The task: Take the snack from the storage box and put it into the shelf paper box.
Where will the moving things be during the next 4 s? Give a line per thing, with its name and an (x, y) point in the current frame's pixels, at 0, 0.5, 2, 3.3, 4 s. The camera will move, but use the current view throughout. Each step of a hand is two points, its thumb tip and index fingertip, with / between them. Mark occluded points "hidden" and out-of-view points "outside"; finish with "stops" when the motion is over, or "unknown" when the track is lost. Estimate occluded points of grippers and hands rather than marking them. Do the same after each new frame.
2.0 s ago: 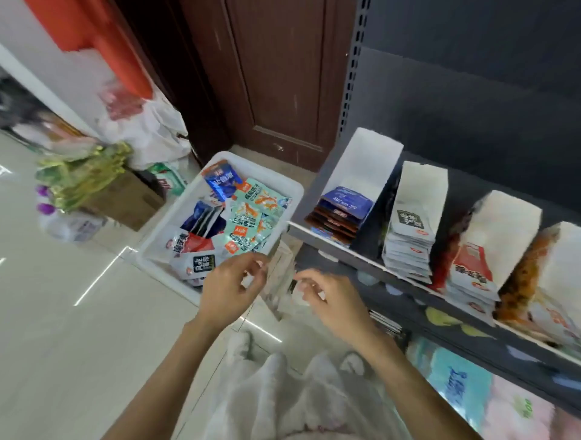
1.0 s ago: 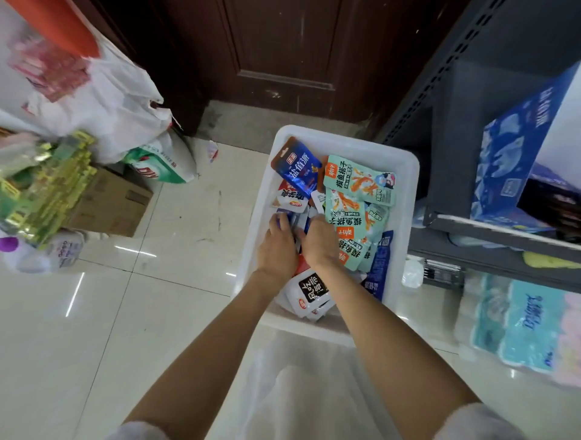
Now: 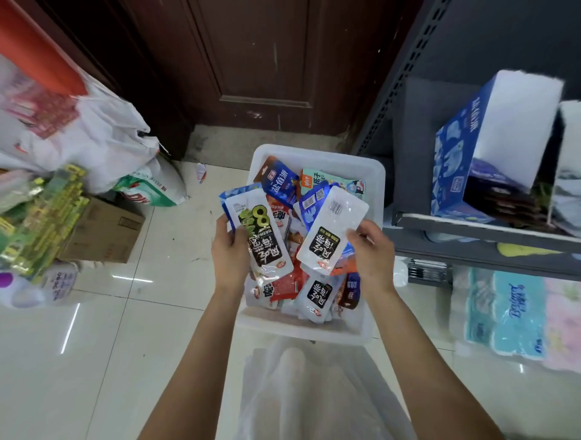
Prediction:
white seaweed snack packet: (332, 230) (359, 225) outside hidden hidden
blue snack packet: (313, 205) (332, 202) (537, 266) outside outside
blue snack packet: hidden (363, 181) outside outside outside
white seaweed snack packet: (260, 236) (292, 237) (486, 245) (571, 138) outside
blue snack packet: (231, 198) (269, 199) (496, 218) outside outside
left hand: (239, 228)/(238, 211) (278, 226)/(282, 209) (539, 261)/(499, 234) outside outside
right hand: (347, 233)/(346, 225) (376, 230)/(377, 216) outside outside outside

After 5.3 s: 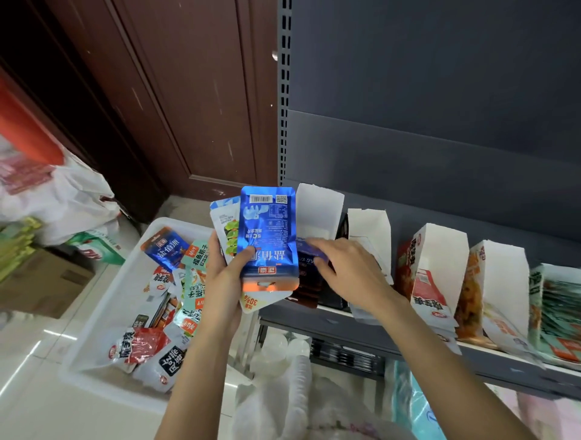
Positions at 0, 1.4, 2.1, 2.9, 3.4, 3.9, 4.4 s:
blue snack packet: (269, 238) (305, 237) hidden hidden hidden hidden hidden
white seaweed snack packet: (230, 236) (276, 242) (431, 247) (367, 256) hidden hidden hidden
blue snack packet: (222, 204) (240, 205) (323, 241) (317, 253) (373, 218) (335, 202) (303, 232)
left hand: (252, 248)/(237, 224) (269, 225)/(251, 206) (333, 252)/(310, 221) (325, 263)/(305, 236) (341, 243)/(336, 230) (295, 232)/(298, 219) (303, 256)/(304, 255)
right hand: (316, 254)/(306, 232) (320, 248)/(300, 224) (461, 249)/(464, 253) (369, 274)/(363, 243) (391, 245)/(400, 244) (351, 193)/(356, 189) (304, 237)/(303, 231)

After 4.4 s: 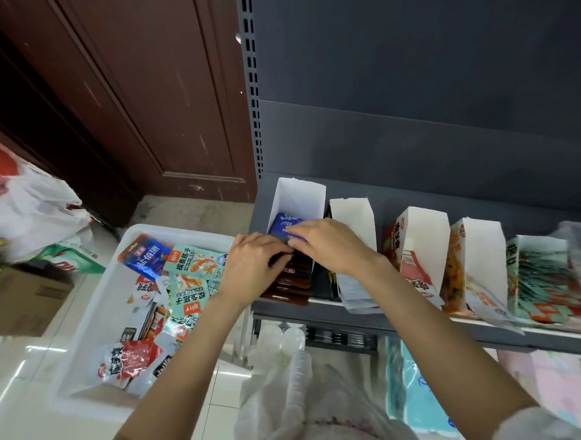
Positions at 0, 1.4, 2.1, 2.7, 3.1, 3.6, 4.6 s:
blue snack packet: (287, 229) (289, 242) stops
white seaweed snack packet: hidden hidden hidden (116, 334) (118, 324) (157, 311) outside
white seaweed snack packet: (156, 367) (156, 367) (156, 364) (80, 367) (57, 372) (97, 340) (361, 434)
white seaweed snack packet: hidden hidden hidden (92, 384) (72, 389) (99, 302) (354, 376)
red and white snack packet: (127, 358) (127, 358) (113, 340) (99, 323) (72, 331) (89, 314) (316, 384)
left hand: (290, 254)/(291, 253) (177, 362)/(164, 318) (162, 339)/(162, 335) (86, 343)/(91, 332) (64, 358)/(73, 338) (96, 345)/(101, 310) outside/(357, 414)
right hand: (289, 235)/(287, 228) (177, 345)/(193, 312) (170, 358)/(181, 334) (117, 343)/(141, 338) (104, 345)/(112, 342) (149, 335)/(154, 325) outside/(462, 400)

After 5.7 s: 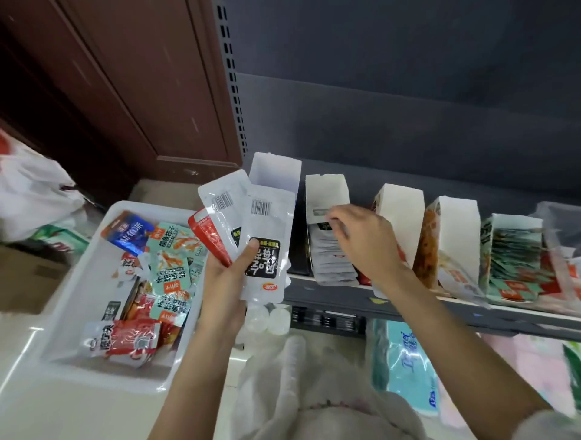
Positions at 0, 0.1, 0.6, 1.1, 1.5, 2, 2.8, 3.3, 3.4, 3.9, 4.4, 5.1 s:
white seaweed snack packet: (266, 245) (268, 241) (322, 251) (378, 191) (328, 222) hidden hidden hidden hidden hidden hidden hidden
white seaweed snack packet: (229, 210) (228, 207) (273, 214) (287, 222) (276, 226) (316, 224) (342, 218) hidden hidden hidden hidden hidden
red and white snack packet: (208, 235) (208, 230) (241, 220) (247, 210) (234, 213) (277, 206) (315, 227) (443, 232) (444, 225) (393, 246) (394, 242) (394, 242)
left hand: (256, 244)/(249, 225) (259, 239)/(249, 220) (271, 224)/(271, 209) (280, 223)/(268, 202) (268, 228)/(257, 210) (312, 220)/(292, 199) (315, 220)/(293, 196) (408, 229)/(396, 209) (401, 244)/(392, 212) (378, 263)/(382, 217) (333, 289)/(333, 289) (117, 307)/(105, 287)
right hand: (333, 220)/(330, 219) (328, 234)/(326, 221) (332, 255)/(315, 247) (395, 188)/(397, 174) (341, 213)/(329, 205) (336, 245)/(314, 207) (362, 222)/(342, 188) (467, 231)/(466, 229) (466, 225)/(463, 221) (401, 269)/(391, 256) (367, 272)/(352, 274) (158, 307)/(159, 281)

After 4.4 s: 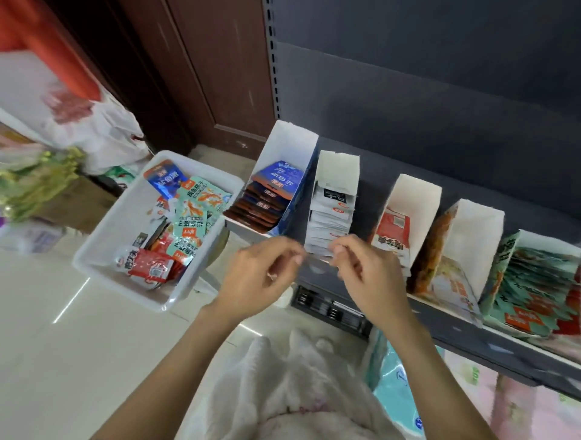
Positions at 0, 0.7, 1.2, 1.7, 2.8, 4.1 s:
red and white snack packet: (145, 264) (145, 264) (145, 264) (145, 264) (129, 223) (457, 260)
white seaweed snack packet: hidden (141, 228) (164, 232) (154, 225) (111, 213) (329, 243)
white seaweed snack packet: hidden hidden hidden hidden (90, 201) (294, 223)
left hand: (299, 252)/(302, 254) (140, 237)/(136, 219) (156, 242)/(160, 225) (145, 231)/(154, 221) (107, 204)/(113, 199) (331, 241)/(317, 201)
right hand: (337, 244)/(327, 246) (170, 244)/(177, 223) (164, 243)/(189, 214) (168, 244)/(190, 218) (135, 215)/(144, 207) (481, 277)/(492, 275)

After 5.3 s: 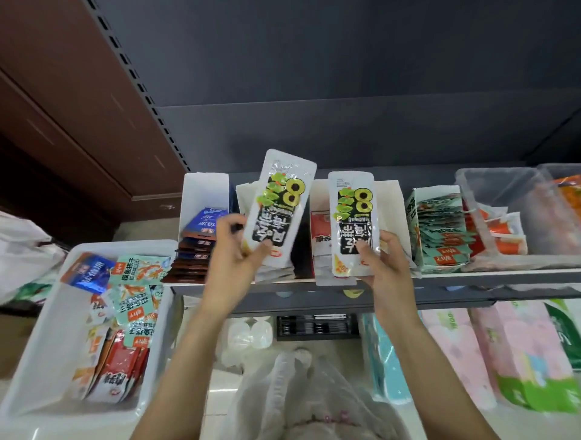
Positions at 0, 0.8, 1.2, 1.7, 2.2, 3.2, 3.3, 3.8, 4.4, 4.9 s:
white seaweed snack packet: (354, 222) (346, 190) (306, 163) (253, 199) (245, 214) hidden hidden hidden hidden hidden
white seaweed snack packet: (279, 208) (262, 202) (266, 218) (268, 224) hidden hidden hidden hidden hidden hidden
bunch of yellow and white snack packets: (89, 361) (89, 361) (89, 361) (89, 361) (89, 361) (89, 361) (94, 341) (91, 342) (50, 346) (58, 338)
bunch of red and white snack packets: (118, 367) (118, 367) (118, 367) (118, 367) (118, 367) (116, 364) (118, 362) (118, 362) (87, 347) (115, 334)
left hand: (269, 241)/(253, 220) (251, 198)/(255, 195) (255, 211)/(257, 213) (254, 222)/(259, 216) (172, 270)/(183, 264) (109, 360)/(93, 336) (105, 360)/(95, 336) (100, 366)/(89, 331) (48, 360)/(52, 341) (56, 349)/(54, 335)
right hand: (357, 242)/(363, 233) (367, 197)/(367, 187) (332, 160)/(327, 157) (245, 179)/(234, 180) (248, 230)/(236, 207) (116, 362)/(141, 352) (118, 364)/(145, 351) (129, 354)/(141, 348) (100, 344)/(100, 334) (130, 341)/(131, 328)

